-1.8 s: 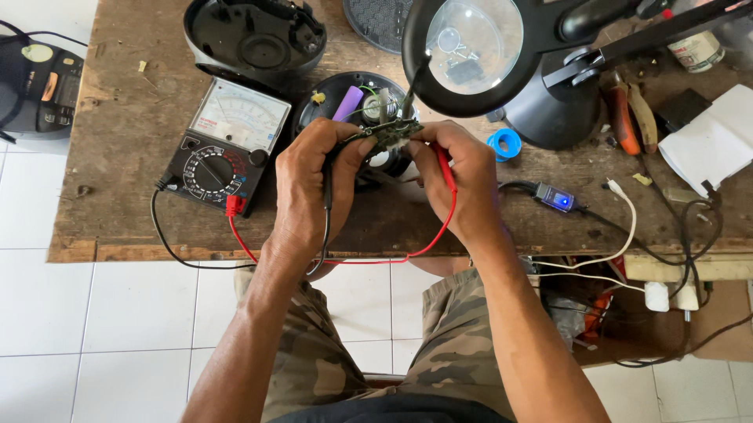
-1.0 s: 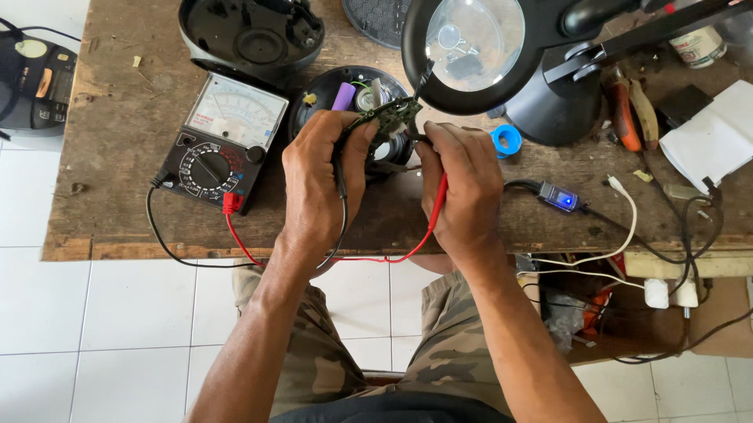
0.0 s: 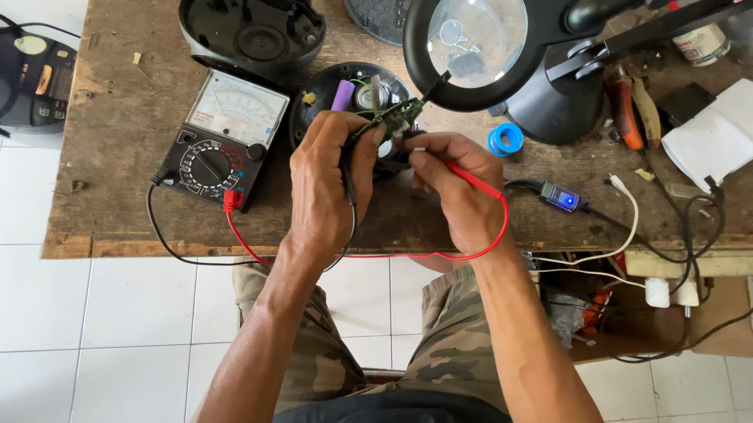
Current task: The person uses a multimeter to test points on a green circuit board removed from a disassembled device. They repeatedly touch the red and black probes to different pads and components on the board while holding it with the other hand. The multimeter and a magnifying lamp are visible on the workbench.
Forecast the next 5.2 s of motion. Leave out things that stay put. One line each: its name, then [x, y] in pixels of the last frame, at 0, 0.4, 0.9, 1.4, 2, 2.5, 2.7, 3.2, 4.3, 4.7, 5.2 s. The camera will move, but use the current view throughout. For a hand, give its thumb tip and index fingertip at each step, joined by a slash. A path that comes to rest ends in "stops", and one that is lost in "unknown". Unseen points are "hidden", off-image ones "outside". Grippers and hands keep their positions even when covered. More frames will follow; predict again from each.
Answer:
green circuit board: [395, 116] [400, 128] [401, 131] [401, 133] [403, 141] [401, 142] [401, 147] [383, 164] stops
red multimeter probe: [471, 179] [472, 176] [461, 177] [460, 179] [459, 177] [461, 175] [482, 192] [493, 213] [433, 249] [430, 257] [450, 273]
black multimeter probe: [347, 182] [356, 186] [354, 188] [355, 190] [362, 189] [355, 185] [355, 194] [285, 252] [367, 230] [358, 251] [386, 258]
left hand: [378, 127]/[375, 130] [394, 146]/[397, 115] [392, 150]/[400, 116] [393, 149]/[410, 125] [396, 154]/[419, 129] [401, 158]/[417, 135] [394, 167]/[405, 118] [310, 194]/[328, 182] [367, 191]/[340, 200] [371, 208]/[357, 209] [425, 218]/[420, 224]
right hand: [411, 155]/[406, 143] [409, 154]/[408, 142] [405, 149]/[406, 145] [403, 146]/[405, 144] [406, 151]/[408, 149] [410, 149]/[411, 146] [433, 163]/[433, 151] [459, 174]/[457, 164] [410, 210]/[408, 197] [400, 219]/[401, 201] [418, 224]/[416, 227]

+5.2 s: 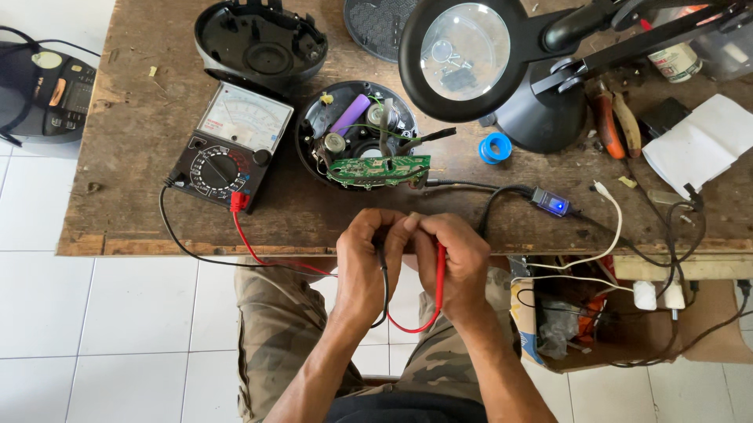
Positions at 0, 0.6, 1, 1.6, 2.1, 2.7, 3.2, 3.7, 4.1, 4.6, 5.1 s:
green circuit board: [379, 169] [382, 169] [387, 185] [388, 181] [393, 181] [395, 181] [395, 181] [396, 181] [394, 181] [392, 188] [391, 188]
red multimeter probe: [441, 270] [445, 225] [433, 213] [443, 238] [431, 235] [428, 230] [428, 229] [429, 229] [429, 231] [459, 236] [482, 232]
black multimeter probe: [381, 256] [327, 238] [329, 241] [328, 239] [337, 240] [341, 241] [342, 246] [339, 244] [342, 244] [346, 262] [307, 312]
black USB cable with blue-lit tester: [520, 190] [520, 190] [529, 196] [531, 199] stops
left hand: [418, 218]/[413, 225] [353, 183]/[346, 168] [371, 205]/[363, 183] [369, 203]/[369, 181] [372, 205]/[373, 180] [373, 204]/[374, 180] [377, 215]/[375, 181] [371, 208]/[374, 182] [370, 206]/[374, 183] [363, 218]/[350, 173] [329, 261]/[311, 291]
right hand: [412, 225]/[409, 227] [420, 188]/[436, 167] [436, 186]/[444, 176] [420, 196]/[424, 175] [391, 210]/[423, 171] [393, 207]/[423, 173] [397, 206]/[424, 171] [400, 205]/[424, 172] [403, 207]/[424, 174] [446, 200]/[439, 175] [461, 195]/[455, 178]

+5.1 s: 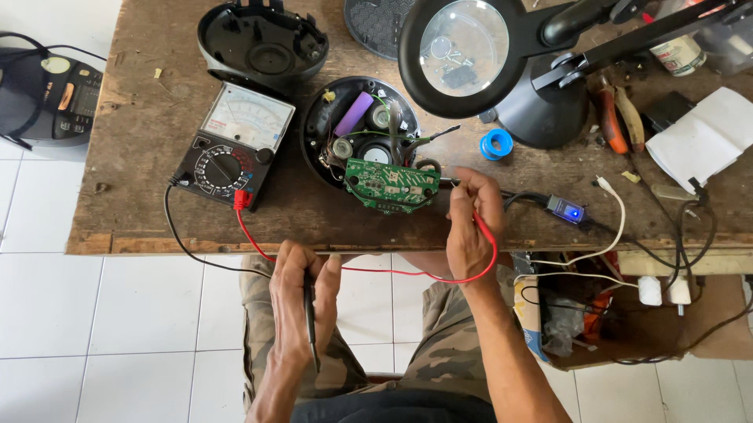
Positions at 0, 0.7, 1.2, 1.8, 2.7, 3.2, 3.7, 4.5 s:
red multimeter probe: [482, 228] [473, 200] [482, 196] [466, 181] [456, 190] stops
black multimeter probe: [309, 308] [324, 286] [336, 242] [393, 221] [402, 227] stops
left hand: [331, 258]/[313, 287] [339, 253]/[351, 228] [365, 216]/[360, 200] [412, 200]/[407, 184] [419, 206]/[417, 192] stops
right hand: [461, 191]/[456, 174] [461, 191]/[461, 167] [464, 181]/[457, 161] [454, 175]/[453, 169] [440, 185]/[438, 179] stops

